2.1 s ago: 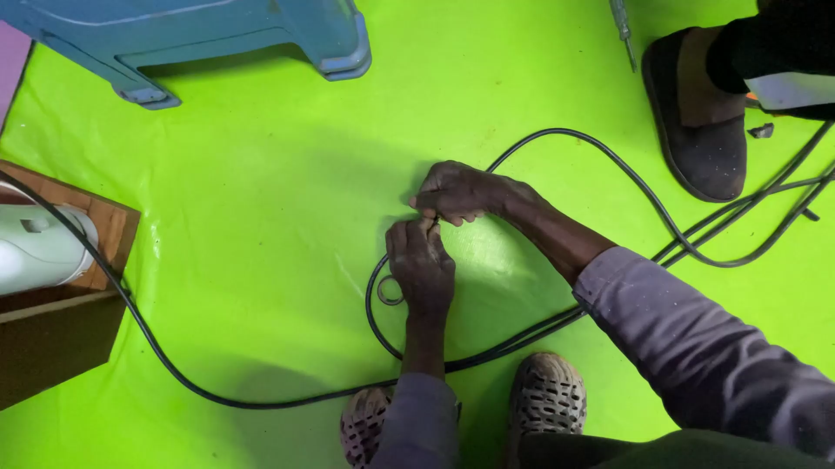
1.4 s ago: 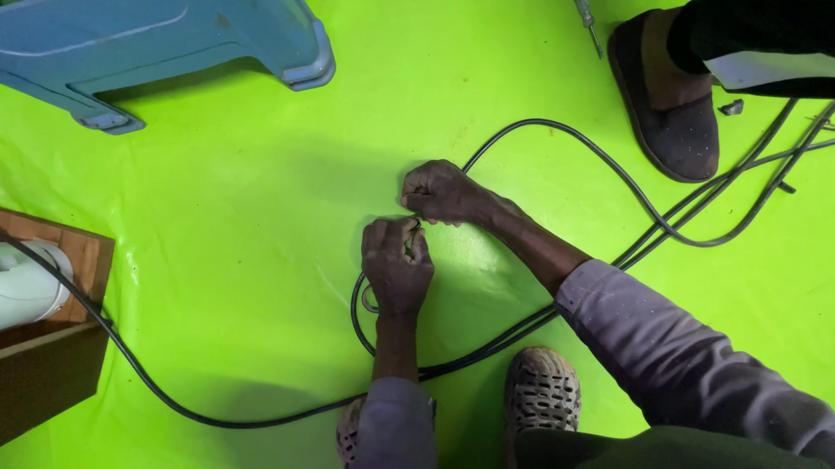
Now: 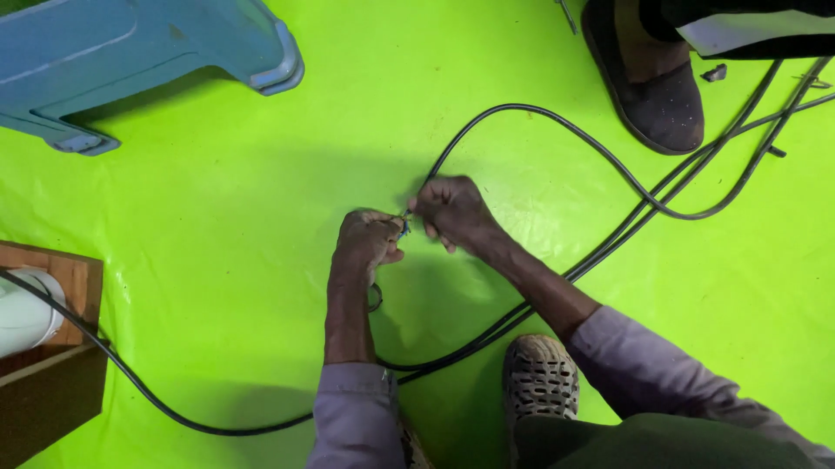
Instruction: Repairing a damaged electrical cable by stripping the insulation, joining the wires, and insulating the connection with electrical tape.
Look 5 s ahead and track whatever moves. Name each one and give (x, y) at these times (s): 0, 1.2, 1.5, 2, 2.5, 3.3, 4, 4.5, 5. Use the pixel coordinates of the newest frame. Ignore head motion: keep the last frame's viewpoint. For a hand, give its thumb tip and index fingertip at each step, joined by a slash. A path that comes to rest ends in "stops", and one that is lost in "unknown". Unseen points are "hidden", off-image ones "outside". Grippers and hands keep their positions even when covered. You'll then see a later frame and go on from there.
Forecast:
right hand: (417, 202)/(421, 215) (419, 229)/(414, 229) (412, 234)/(410, 229) (430, 228)/(424, 232) (423, 239)/(419, 241) (422, 230)/(421, 239) (427, 234)/(422, 237) (429, 240)/(421, 242) (421, 229)/(421, 233)

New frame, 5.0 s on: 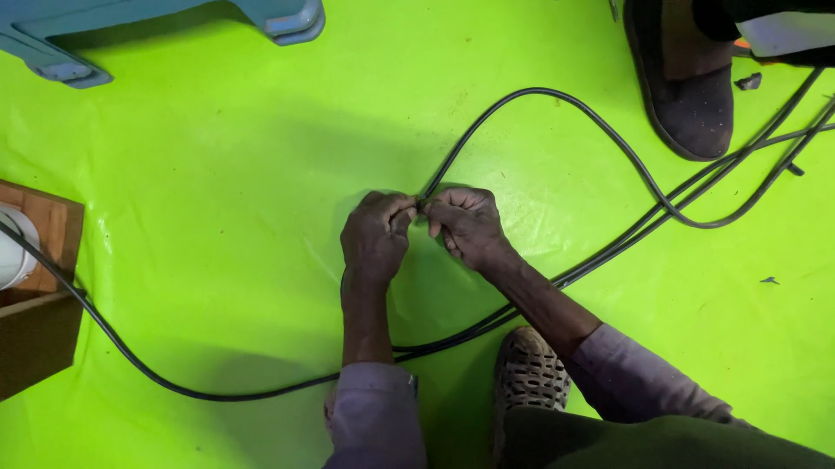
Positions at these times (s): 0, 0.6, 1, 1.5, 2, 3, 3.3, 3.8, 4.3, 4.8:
black electrical cable: (420, 203) (413, 201) (406, 204) (407, 206) (407, 206) (406, 215) (405, 225) (402, 229) (405, 223) (421, 218)
strip of black tape: (421, 207) (412, 206) (406, 205) (407, 206) (405, 206) (406, 215) (410, 227) hidden hidden hidden
left hand: (409, 212)/(412, 205) (412, 218)/(408, 215) (408, 219)/(403, 215) (402, 217)/(400, 211) (404, 213)/(402, 217) (394, 221)/(407, 228) (379, 216)/(389, 217) (373, 213)/(385, 217) (401, 227)/(401, 226) (421, 228)/(411, 214)
right hand: (433, 213)/(433, 217) (416, 190)/(418, 197) (410, 181)/(411, 192) (417, 211)/(411, 201) (417, 208)/(415, 205) (415, 220)/(412, 221) (418, 220)/(415, 221) (426, 231)/(419, 231) (438, 237)/(421, 234) (429, 218)/(424, 220)

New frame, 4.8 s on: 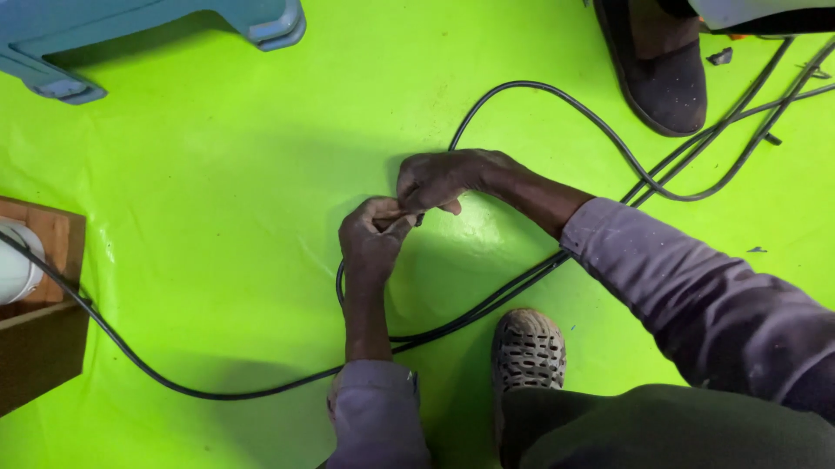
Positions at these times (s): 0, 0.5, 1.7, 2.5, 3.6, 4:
right hand: (417, 211)/(413, 213) (441, 223)/(434, 225) (418, 218)/(417, 220) (424, 207)/(428, 210) (410, 212)/(416, 225) (407, 214)/(414, 224)

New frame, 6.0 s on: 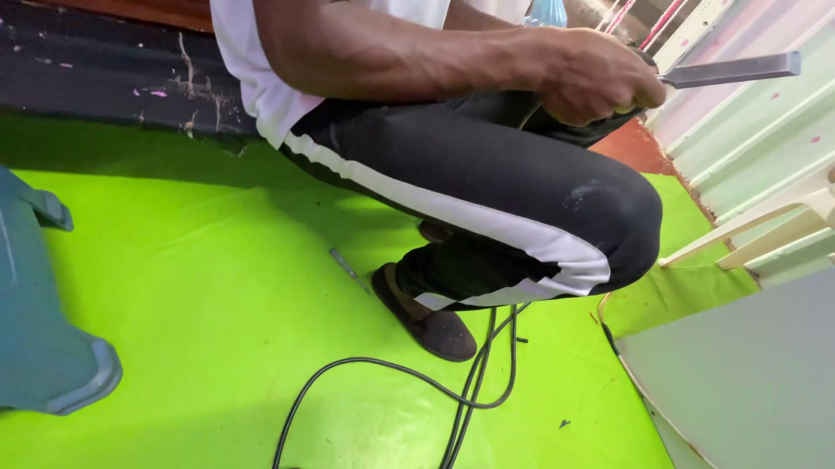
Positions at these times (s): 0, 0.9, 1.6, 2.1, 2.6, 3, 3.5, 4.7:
left hand: (536, 213)/(514, 222) outside outside outside outside outside outside outside
right hand: outside (291, 442)/(287, 430) outside outside outside outside outside outside

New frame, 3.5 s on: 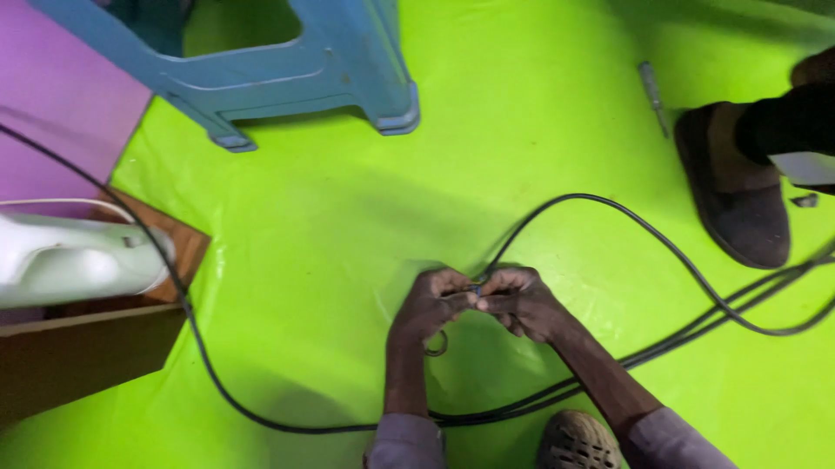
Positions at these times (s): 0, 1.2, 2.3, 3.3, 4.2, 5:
black electrical cable: (474, 288) (442, 254) stops
roll of black electrical tape: (434, 343) hidden (458, 273) (472, 286) (468, 289) (473, 296)
strip of black tape: (472, 289) (444, 255) stops
strip of black tape: hidden hidden hidden (492, 287) (498, 292) (508, 300)
left hand: (471, 298)/(468, 291) (431, 338)/(435, 332) (446, 280)/(446, 266) (485, 296)/(479, 291) (475, 292)/(475, 288) (481, 301)/(488, 290)
right hand: (483, 304)/(487, 296) (469, 309)/(468, 309) (481, 284)/(477, 298) (502, 288)/(505, 294) (517, 293)/(517, 292) (532, 301)/(531, 296)

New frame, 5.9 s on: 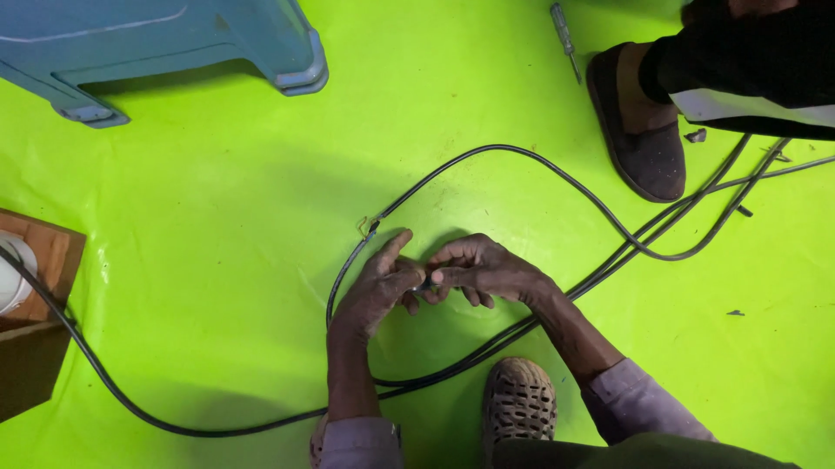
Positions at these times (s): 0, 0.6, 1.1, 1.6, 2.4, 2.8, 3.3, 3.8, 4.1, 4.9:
roll of black electrical tape: (420, 281) (418, 283) (425, 299) (425, 294) (356, 373) (356, 373) (356, 373) (356, 373) hidden hidden
strip of black tape: (432, 279) (431, 284) (436, 283) (443, 273) (436, 259) (432, 251) (436, 258) stops
left hand: (422, 276)/(405, 238) (426, 278)/(419, 249) (433, 292)/(430, 285) (433, 285)/(436, 279) (400, 281)/(404, 274) (428, 260)/(428, 254) (434, 270)/(434, 265) (432, 266)/(435, 265) (430, 265)/(435, 264) (425, 264)/(428, 262)
right hand: (439, 280)/(430, 274) (439, 283)/(437, 279) (444, 282)/(439, 282) (453, 279)/(453, 282) (453, 247)/(447, 233) (438, 252)/(436, 239) (443, 255)/(440, 248) (445, 260)/(439, 252) (452, 260)/(443, 252) (450, 260)/(446, 262)

